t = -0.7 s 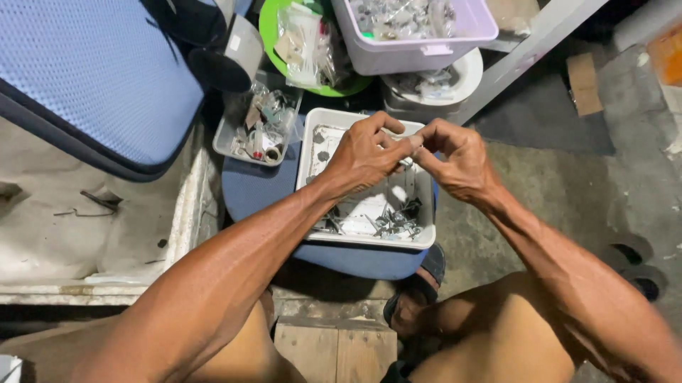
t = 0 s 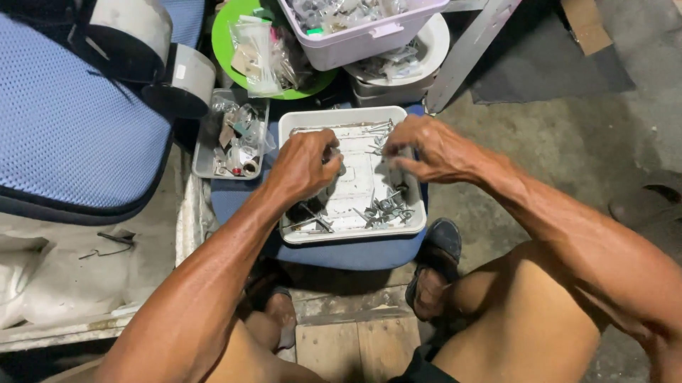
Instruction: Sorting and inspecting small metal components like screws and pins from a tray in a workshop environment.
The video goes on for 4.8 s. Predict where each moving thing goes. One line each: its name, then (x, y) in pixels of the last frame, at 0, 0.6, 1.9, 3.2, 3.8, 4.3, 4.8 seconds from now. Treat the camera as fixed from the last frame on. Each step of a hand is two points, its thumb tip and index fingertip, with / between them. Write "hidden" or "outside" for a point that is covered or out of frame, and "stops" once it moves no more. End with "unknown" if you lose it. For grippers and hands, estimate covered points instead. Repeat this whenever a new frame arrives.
metal screw with washer: hidden (394, 170) (372, 162) hidden hidden hidden hidden
metal screw with washer: hidden hidden hidden hidden (381, 130) (378, 143) (385, 163)
left hand: (336, 161)/(337, 151) (374, 176)/(380, 176) (368, 169)/(368, 184) (343, 174)/(335, 170) (368, 153)/(367, 158) (364, 155)/(364, 158) (374, 166)/(372, 168)
right hand: (393, 162)/(393, 162) (395, 170)/(392, 167) (376, 167)/(374, 163) (384, 197)/(370, 192) (380, 140)/(381, 123) (388, 144)/(384, 137) (393, 164)/(395, 160)

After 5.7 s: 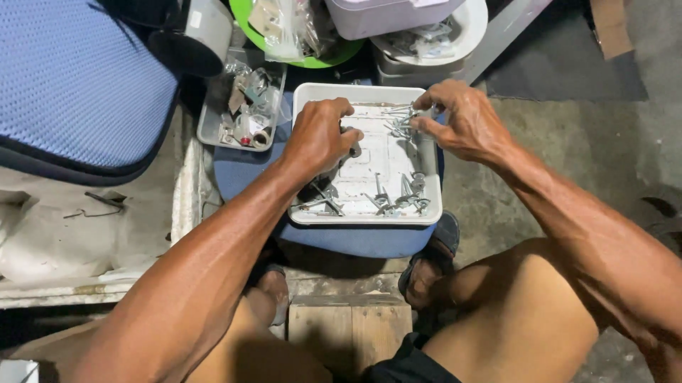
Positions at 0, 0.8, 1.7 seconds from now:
left hand: (354, 140)/(353, 121) (386, 194)/(386, 198) (401, 128)/(400, 121)
right hand: (419, 123)/(420, 114) (414, 137)/(411, 135) (418, 121)/(412, 129)

